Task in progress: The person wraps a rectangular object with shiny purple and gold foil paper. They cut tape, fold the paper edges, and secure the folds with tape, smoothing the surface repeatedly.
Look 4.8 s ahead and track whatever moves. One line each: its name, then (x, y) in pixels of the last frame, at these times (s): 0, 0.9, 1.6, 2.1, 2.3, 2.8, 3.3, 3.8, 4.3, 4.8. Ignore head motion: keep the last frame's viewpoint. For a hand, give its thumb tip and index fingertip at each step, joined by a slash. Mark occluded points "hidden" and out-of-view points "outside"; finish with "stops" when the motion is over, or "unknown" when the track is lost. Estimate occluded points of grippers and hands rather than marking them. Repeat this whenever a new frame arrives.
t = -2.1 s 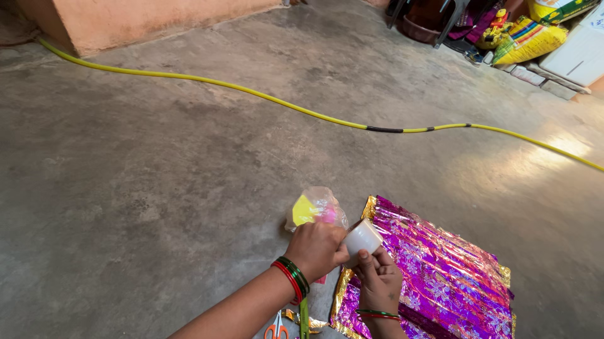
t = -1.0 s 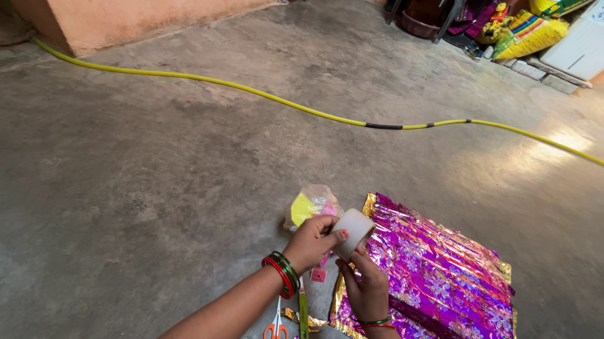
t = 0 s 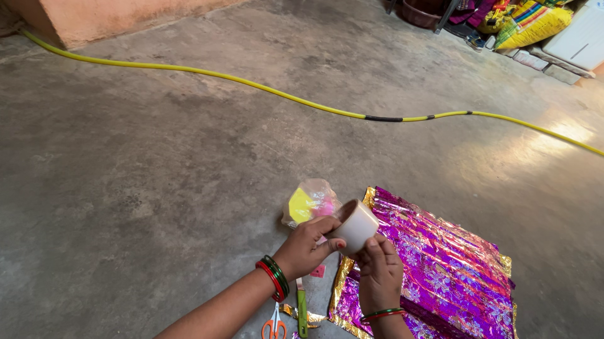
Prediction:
roll of clear tape: (353, 227) (350, 224) (339, 246) (334, 253) (333, 255) (328, 255) (313, 274) (283, 253) (284, 254) (281, 262)
orange-handled scissors: (275, 323) (275, 323) (275, 323) (275, 323) (275, 323) (275, 323) (275, 323) (281, 326) (305, 277) (304, 259)
left hand: (347, 244)/(340, 233) (347, 255)/(339, 232) (338, 233)/(335, 228) (339, 241)/(332, 234) (342, 237)/(331, 233) (333, 241)/(321, 238) (312, 259)/(311, 255) (278, 245)/(277, 244) (279, 247)/(277, 247) (287, 244)/(290, 239)
right hand: (375, 241)/(366, 237) (367, 243)/(363, 235) (356, 242)/(337, 249) (355, 240)/(341, 255) (359, 233)/(342, 248) (348, 232)/(340, 251) (333, 252)/(321, 268) (280, 325)/(289, 303) (309, 271)/(306, 267) (310, 256)/(304, 252)

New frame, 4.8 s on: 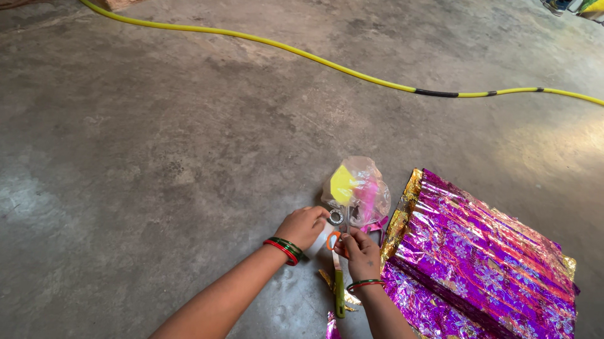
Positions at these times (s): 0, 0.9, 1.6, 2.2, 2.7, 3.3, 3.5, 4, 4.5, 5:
roll of clear tape: (316, 237) (346, 248) (335, 236) (334, 230) (336, 233) (335, 233) (333, 238) (330, 238) (331, 234) (332, 233)
orange-handled scissors: (342, 237) (358, 232) (374, 252) (357, 259) (349, 260) (340, 264) (338, 260) (349, 267) (340, 258) (335, 249)
left hand: (323, 220)/(326, 215) (345, 224)/(344, 218) (320, 233)/(327, 228) (322, 246)/(333, 215) (328, 245)/(337, 219) (325, 245)/(336, 217) (321, 245)/(336, 220) (319, 248)/(329, 220) stops
right hand: (345, 234)/(339, 229) (358, 235)/(359, 222) (370, 258)/(368, 248) (359, 264)/(346, 262) (351, 265)/(340, 261) (339, 269)/(336, 258) (339, 267)/(340, 253) (348, 270)/(335, 272) (337, 260)/(330, 260) (333, 257)/(329, 248)

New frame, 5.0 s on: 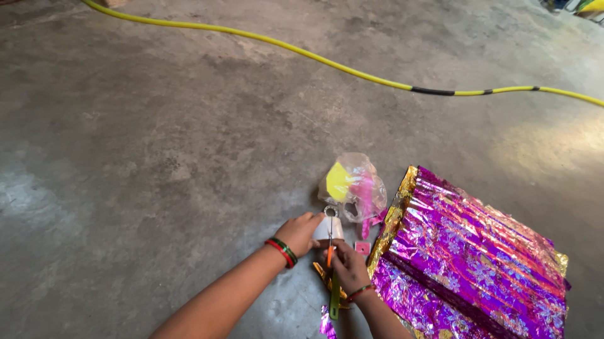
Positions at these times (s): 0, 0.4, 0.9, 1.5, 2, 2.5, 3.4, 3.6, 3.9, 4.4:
roll of clear tape: (327, 232) (326, 234) (330, 234) (328, 235) (327, 238) (312, 219) (303, 213) (307, 219) (316, 230) (316, 233)
orange-handled scissors: (330, 248) (340, 258) (333, 255) (339, 261) (342, 253) (326, 259) (304, 256) stops
left hand: (317, 244)/(322, 215) (317, 250)/(323, 218) (316, 247)/(323, 220) (318, 252)/(324, 223) (320, 255)/(327, 226) (317, 243)/(304, 211) (318, 231)/(310, 207) (323, 240)/(311, 206) (323, 242)/(325, 214) (323, 242)/(325, 214)
right hand: (328, 256)/(325, 246) (341, 260)/(328, 264) (327, 258)/(321, 256) (339, 262)/(326, 264) (343, 254)/(331, 257) (329, 264)/(331, 263) (319, 226)/(321, 227) (326, 225)/(326, 226) (327, 231)/(334, 223) (332, 231)/(338, 218)

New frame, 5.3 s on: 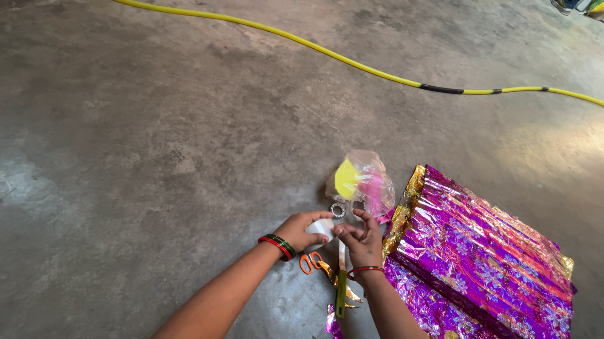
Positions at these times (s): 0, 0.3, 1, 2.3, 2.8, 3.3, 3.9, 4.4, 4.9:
roll of clear tape: (319, 232) (316, 234) (295, 212) stops
purple and gold foil wrapping paper: (477, 261) (477, 261) (477, 261) (477, 261) (477, 261) (477, 261) (470, 267) (496, 279) (482, 285)
left hand: (325, 241)/(331, 218) (320, 242)/(326, 216) (368, 268)/(374, 249) (545, 327)/(536, 278) (551, 331)/(551, 282) (552, 331)/(550, 285) (551, 331)/(546, 285) outside/(549, 273) (529, 318)/(510, 278)
right hand: (339, 229)/(354, 211) (370, 216)/(372, 211) (487, 275)/(483, 272) (540, 297)/(542, 295) (539, 292)/(545, 291) (535, 291)/(542, 290) (515, 291)/(520, 294) (585, 321)/(575, 312) (537, 295)/(543, 285)

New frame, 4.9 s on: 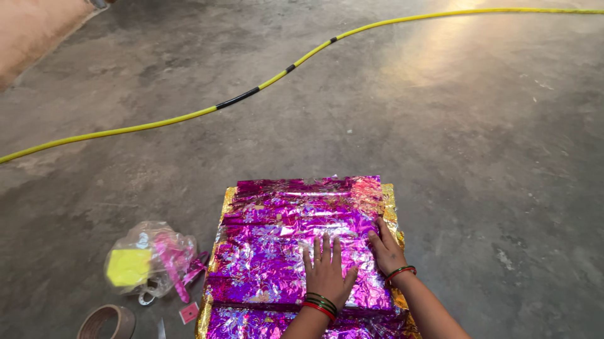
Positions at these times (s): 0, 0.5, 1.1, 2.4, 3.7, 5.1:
left hand: (356, 267)/(333, 238) (355, 272)/(333, 240) (376, 263)/(362, 228) (384, 253)/(380, 208) (384, 255)/(381, 217) (383, 230)/(386, 216)
right hand: (371, 232)/(380, 217) (369, 242)/(377, 217) (400, 244)/(412, 238) (391, 244)/(390, 234) (390, 243)/(389, 233) (377, 244)/(376, 241)

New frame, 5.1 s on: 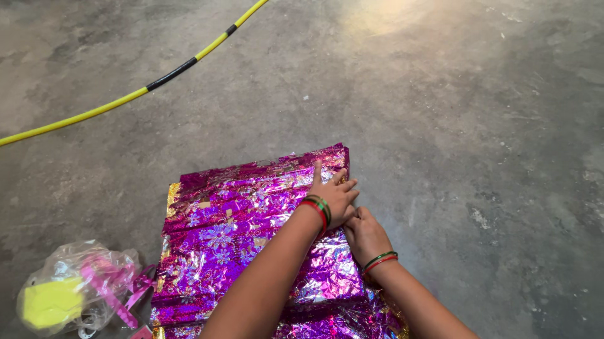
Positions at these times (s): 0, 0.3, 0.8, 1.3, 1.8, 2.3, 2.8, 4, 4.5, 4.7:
left hand: (351, 209)/(354, 192) (347, 177)/(339, 159) (343, 175)/(335, 151) (324, 159)/(312, 137) (335, 228)/(342, 206) (333, 228)/(341, 192) (339, 233)/(344, 200) (337, 233)/(342, 201) (359, 255)/(346, 201) (360, 258)/(347, 203)
right hand: (345, 226)/(344, 222) (346, 226)/(341, 215) (349, 232)/(342, 211) (350, 233)/(340, 209) (347, 232)/(342, 217) (361, 232)/(362, 221) (373, 232)/(376, 237) (376, 262)/(379, 247) (381, 277)/(375, 255) (375, 276)/(369, 248)

